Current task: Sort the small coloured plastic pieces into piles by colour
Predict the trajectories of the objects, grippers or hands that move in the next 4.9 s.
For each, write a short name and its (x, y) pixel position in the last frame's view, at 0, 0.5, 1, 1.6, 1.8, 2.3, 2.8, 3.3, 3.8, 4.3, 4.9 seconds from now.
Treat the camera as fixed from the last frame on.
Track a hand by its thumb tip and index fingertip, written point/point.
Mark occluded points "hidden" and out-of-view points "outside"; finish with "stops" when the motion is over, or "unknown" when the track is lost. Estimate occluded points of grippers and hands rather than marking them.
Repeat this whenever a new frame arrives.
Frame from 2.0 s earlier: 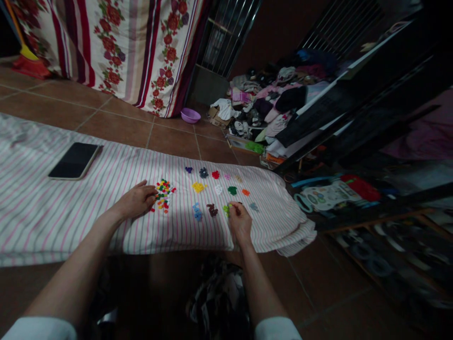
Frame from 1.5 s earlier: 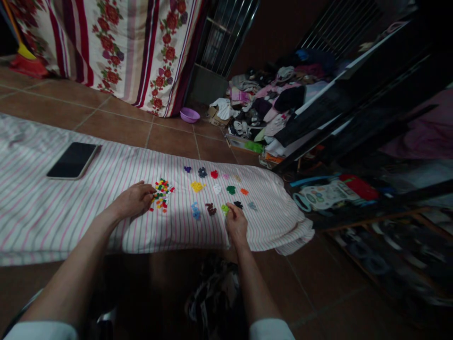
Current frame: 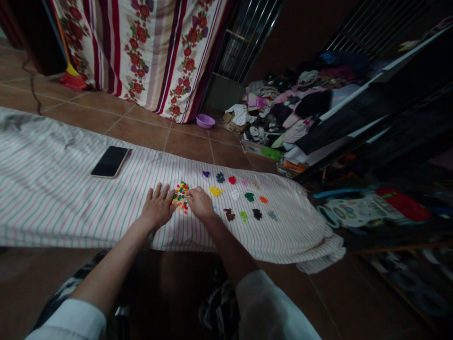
small lime green plastic pieces: hidden (184, 191) (185, 192) (226, 200) (243, 211) (248, 220) (249, 219) (249, 216) hidden hidden hidden
right hand: (189, 197)/(185, 196) (186, 196)/(181, 196) (188, 196)/(183, 193) (229, 204)/(223, 200) (246, 212)/(242, 209) (251, 225)/(246, 219) (250, 224)/(249, 217) (249, 223)/(248, 215) (253, 222)/(251, 215) (214, 212)/(206, 209) (193, 192)/(186, 189)

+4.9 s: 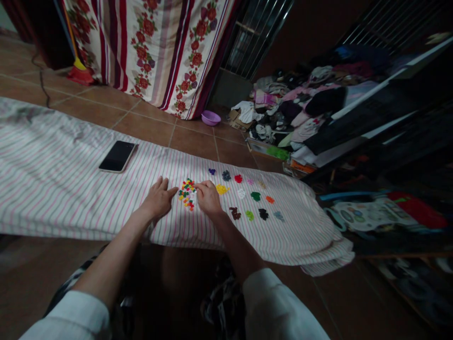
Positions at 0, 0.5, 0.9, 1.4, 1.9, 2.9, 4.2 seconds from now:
small lime green plastic pieces: hidden (189, 184) (188, 186) (201, 190) (247, 209) (256, 220) hidden
left hand: (169, 196)/(177, 188) (170, 196)/(177, 189) (174, 195)/(180, 185) (174, 195)/(180, 189) (176, 195)/(179, 191) (176, 195)/(179, 191) (175, 188)/(180, 184)
right hand: (199, 189)/(192, 186) (191, 186)/(188, 186) (191, 185)/(189, 186) (204, 193)/(202, 191) (249, 211)/(248, 210) (260, 225)/(256, 219) (203, 194)/(195, 189)

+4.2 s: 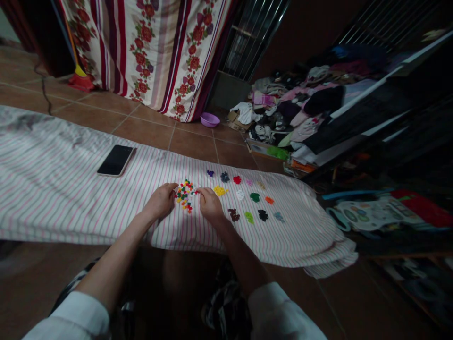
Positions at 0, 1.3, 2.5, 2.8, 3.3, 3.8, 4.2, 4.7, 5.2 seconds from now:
small dark green plastic pieces: hidden hidden (190, 185) (219, 185) (256, 191) (258, 194) (259, 195) hidden hidden
right hand: (201, 196)/(194, 191) (194, 190)/(187, 187) (195, 186)/(187, 185) (222, 188)/(216, 182) (259, 193)/(254, 190) (261, 197)/(256, 193) (263, 199)/(258, 194) (245, 191)/(239, 188) (195, 205)/(189, 206)

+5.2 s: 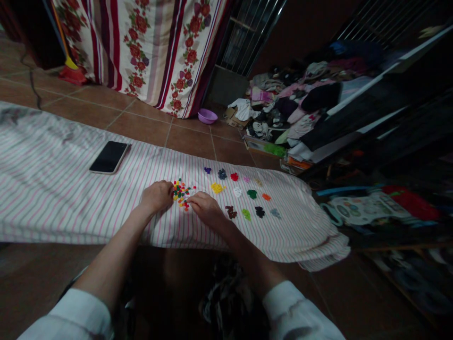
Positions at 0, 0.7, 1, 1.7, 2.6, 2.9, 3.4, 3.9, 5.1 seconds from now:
small dark green plastic pieces: hidden (184, 195) (185, 194) (200, 194) (253, 192) (253, 193) hidden hidden hidden
right hand: (192, 203)/(186, 203) (189, 202)/(184, 198) (190, 200)/(183, 199) (202, 197)/(198, 196) (254, 192)/(252, 192) (255, 193)/(252, 192) (234, 187)/(230, 184) (188, 194)/(184, 192) (204, 191)/(200, 187)

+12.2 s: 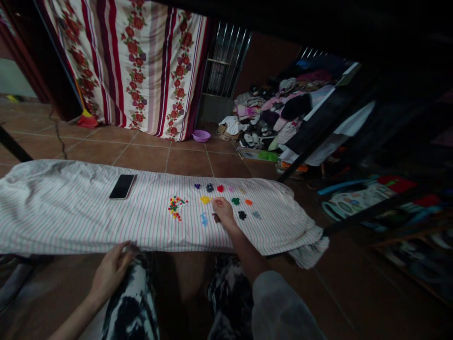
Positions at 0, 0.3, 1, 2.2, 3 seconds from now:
left hand: (130, 252)/(129, 243) (166, 217)/(164, 205) (164, 211)/(161, 202) stops
right hand: (213, 201)/(213, 202) (223, 200)/(222, 200) (235, 192)/(232, 191) (214, 192)/(210, 190) (173, 203)/(170, 204)

